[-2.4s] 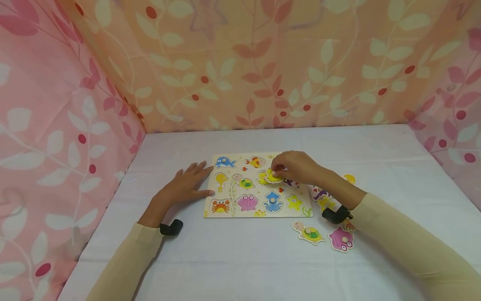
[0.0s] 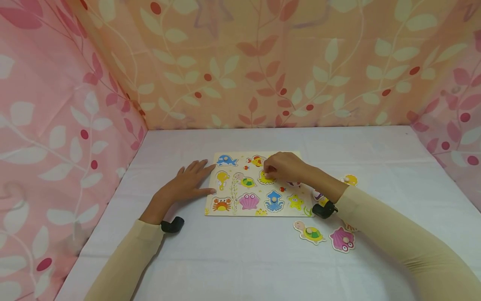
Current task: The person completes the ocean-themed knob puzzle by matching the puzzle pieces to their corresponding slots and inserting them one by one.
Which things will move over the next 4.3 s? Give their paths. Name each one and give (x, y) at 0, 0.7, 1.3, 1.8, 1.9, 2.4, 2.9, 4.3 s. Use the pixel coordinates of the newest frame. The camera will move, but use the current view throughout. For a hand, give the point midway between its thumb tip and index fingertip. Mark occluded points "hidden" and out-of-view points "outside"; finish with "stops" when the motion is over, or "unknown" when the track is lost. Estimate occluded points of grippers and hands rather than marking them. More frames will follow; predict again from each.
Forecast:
right hand: (264, 177) (275, 172) (305, 172) (325, 173) (329, 173) (339, 172) (344, 180) (346, 180)

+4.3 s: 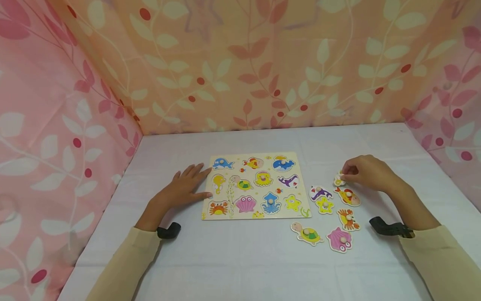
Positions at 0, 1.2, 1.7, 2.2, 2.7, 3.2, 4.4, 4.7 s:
yellow seahorse puzzle piece: (340, 179) (339, 174) (336, 172) (324, 174) (306, 174) (283, 175) (232, 180) (224, 183)
right hand: (341, 179) (339, 174) (337, 173) (325, 174) (307, 174) (280, 176) (229, 181) (222, 183)

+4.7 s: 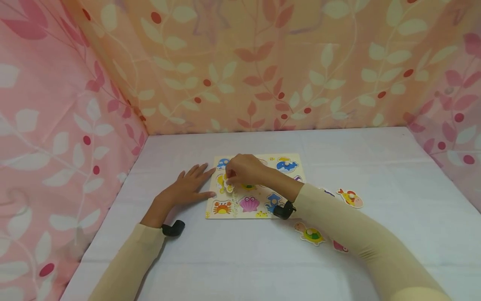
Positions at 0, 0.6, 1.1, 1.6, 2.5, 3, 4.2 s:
right hand: (226, 183) (220, 184) (218, 185) (218, 184) (219, 183) (237, 183) (307, 184)

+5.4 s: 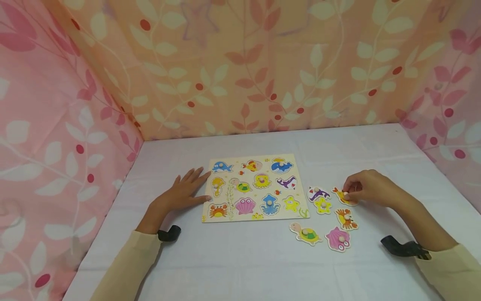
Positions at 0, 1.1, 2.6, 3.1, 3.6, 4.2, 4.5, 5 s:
orange and yellow fish puzzle piece: (345, 196) (345, 192) (345, 188) (345, 185) (337, 179) (313, 171) (301, 168) (285, 166)
right hand: (344, 198) (345, 193) (346, 189) (347, 186) (337, 179) (314, 172) (303, 168) (287, 165)

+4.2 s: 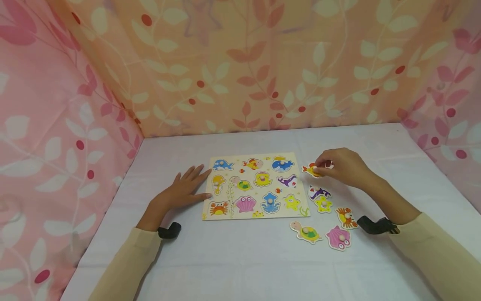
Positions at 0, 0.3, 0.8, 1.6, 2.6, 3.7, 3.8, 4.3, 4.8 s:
orange and yellow fish puzzle piece: (314, 170) (302, 167) (286, 164) (266, 163) (254, 163) stops
right hand: (315, 171) (304, 167) (288, 164) (266, 163) (253, 162) (250, 162) (250, 162) (251, 163) (267, 159)

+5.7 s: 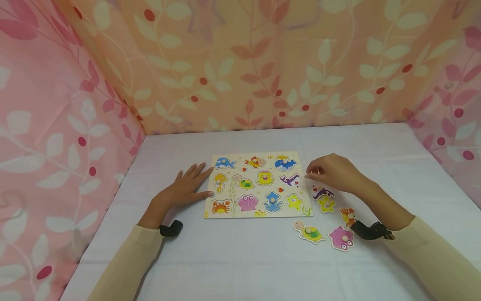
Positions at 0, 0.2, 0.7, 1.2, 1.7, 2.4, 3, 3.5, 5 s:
purple dolphin puzzle piece: (323, 192) (323, 192) (323, 192) (323, 190) (324, 183) (324, 182) (324, 182) (327, 180) (331, 178)
right hand: (307, 177) (310, 182) (315, 187) (317, 192) (322, 184) (324, 183) (325, 182) (330, 180) (336, 182)

